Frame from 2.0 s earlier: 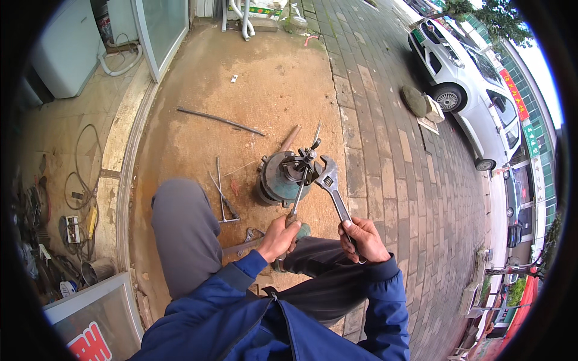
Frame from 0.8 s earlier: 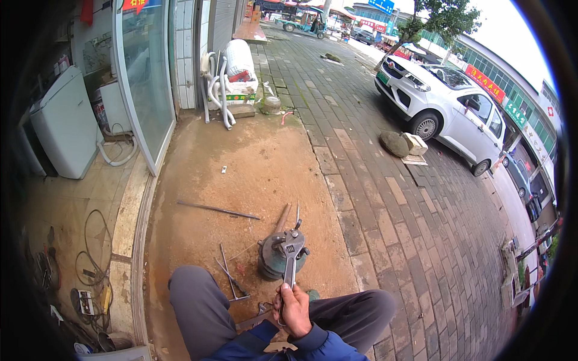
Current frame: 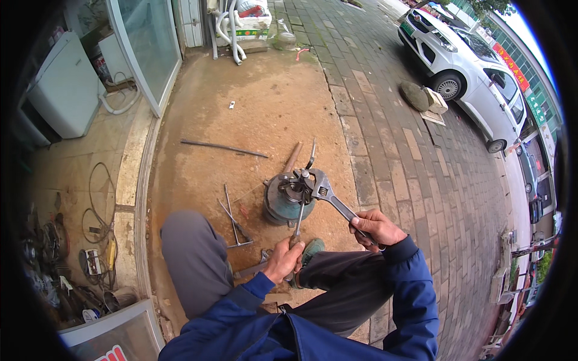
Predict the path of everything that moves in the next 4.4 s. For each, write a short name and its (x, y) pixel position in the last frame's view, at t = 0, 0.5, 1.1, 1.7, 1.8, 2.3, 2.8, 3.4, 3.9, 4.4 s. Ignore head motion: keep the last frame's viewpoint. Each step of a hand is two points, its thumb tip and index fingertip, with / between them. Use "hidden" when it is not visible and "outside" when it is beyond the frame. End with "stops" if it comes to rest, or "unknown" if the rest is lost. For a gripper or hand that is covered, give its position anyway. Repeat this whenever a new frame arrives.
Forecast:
silver adjustable wrench: (341, 208) (331, 211) (305, 229) (345, 205) (346, 203) (347, 201) (341, 206) (341, 206) (337, 206) (277, 213)
long screwdriver: (300, 216) (298, 218) (299, 229) (301, 215) stops
right hand: (355, 218)/(354, 233) (343, 224)/(343, 237) (302, 245)/(294, 254) (359, 216)/(360, 230) (360, 213)/(360, 226) (363, 212)/(366, 224) (356, 215)/(359, 229) (352, 216)/(356, 230) (345, 216)/(347, 230) (266, 225)/(259, 235)

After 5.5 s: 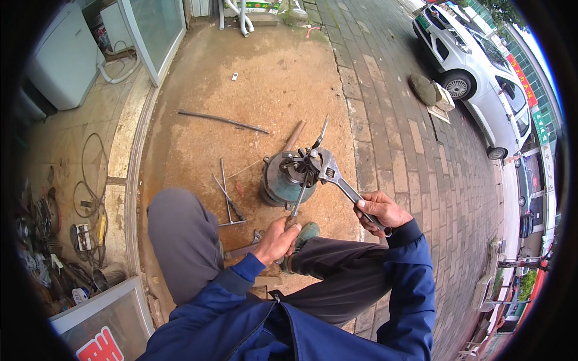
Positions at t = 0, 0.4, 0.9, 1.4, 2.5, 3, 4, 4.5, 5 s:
silver adjustable wrench: (349, 190) (320, 207) (296, 222) (347, 202) (288, 201) (346, 207) (337, 200) (274, 193) (323, 216)
right hand: (359, 201)/(361, 216) (322, 218)/(315, 233) (286, 232)/(276, 240) (358, 213)/(356, 229) (274, 217)/(265, 222) (352, 220)/(341, 231) (342, 210)/(337, 225) (259, 206)/(251, 212) (324, 232)/(311, 240)

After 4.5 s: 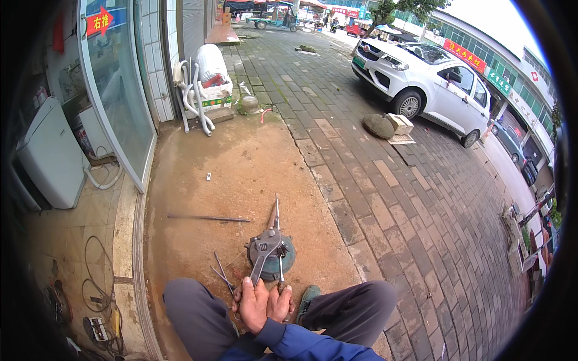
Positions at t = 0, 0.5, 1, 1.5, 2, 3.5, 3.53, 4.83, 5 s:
silver adjustable wrench: (257, 268) (300, 274) (315, 255) (272, 269) (299, 284) (294, 285) (300, 283) (276, 273) (264, 268)
long screwdriver: (281, 265) (282, 266) (282, 267) (285, 268) (286, 272) (288, 278) (289, 275) (289, 270) (283, 266)
right hand: (248, 280)/(244, 286) (305, 286)/(298, 295) (324, 259)/(323, 273) (269, 283)/(261, 291) (300, 293)/(295, 303) (297, 295)/(292, 306) (303, 293)/(299, 305) (272, 282)/(264, 289) (259, 281)/(251, 288)

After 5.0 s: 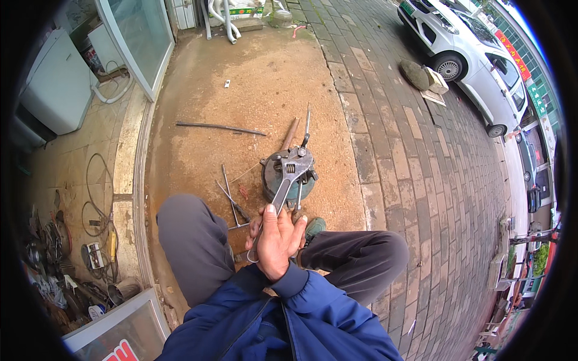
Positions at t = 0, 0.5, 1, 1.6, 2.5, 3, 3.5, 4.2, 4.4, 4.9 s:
silver adjustable wrench: (282, 193) (342, 196) (334, 190) (302, 215) (346, 190) (343, 190) (290, 198) (343, 196) (340, 188) (299, 201)
right hand: (273, 208)/(262, 215) (350, 209)/(346, 224) (344, 203)/(342, 217) (296, 228)/(287, 237) (356, 201)/(356, 216) (352, 200)/(351, 213) (285, 210)/(274, 219) (350, 208)/(347, 223) (351, 200)/(350, 215) (299, 213)/(290, 223)

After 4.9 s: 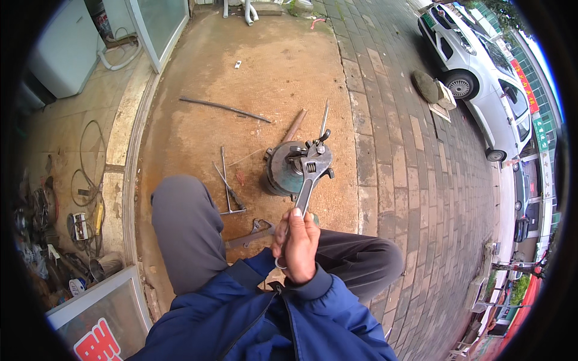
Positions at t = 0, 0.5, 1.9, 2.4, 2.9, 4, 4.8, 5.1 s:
silver adjustable wrench: (303, 197) (330, 215) (318, 219) (349, 191) (331, 196) (351, 196) (298, 195) (301, 199)
right hand: (302, 209)/(291, 218) (331, 230)/(322, 241) (315, 231)/(304, 240) (358, 201)/(354, 217) (335, 212)/(328, 225) (361, 207)/(356, 223) (289, 210)/(275, 216) (293, 215)/(282, 222)

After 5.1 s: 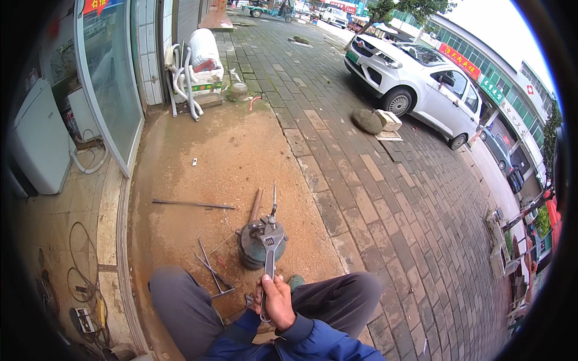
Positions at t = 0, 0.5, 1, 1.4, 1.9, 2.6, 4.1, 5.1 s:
silver adjustable wrench: (269, 264) (310, 251) (303, 249) (260, 261) (307, 261) (303, 250) (300, 250) (308, 249)
right hand: (266, 277)/(259, 284) (319, 258)/(320, 270) (313, 257)/(314, 269) (255, 274)/(246, 281) (315, 271)/(314, 283) (313, 257)/(315, 269) (309, 259)/(311, 272) (318, 256)/(320, 268)

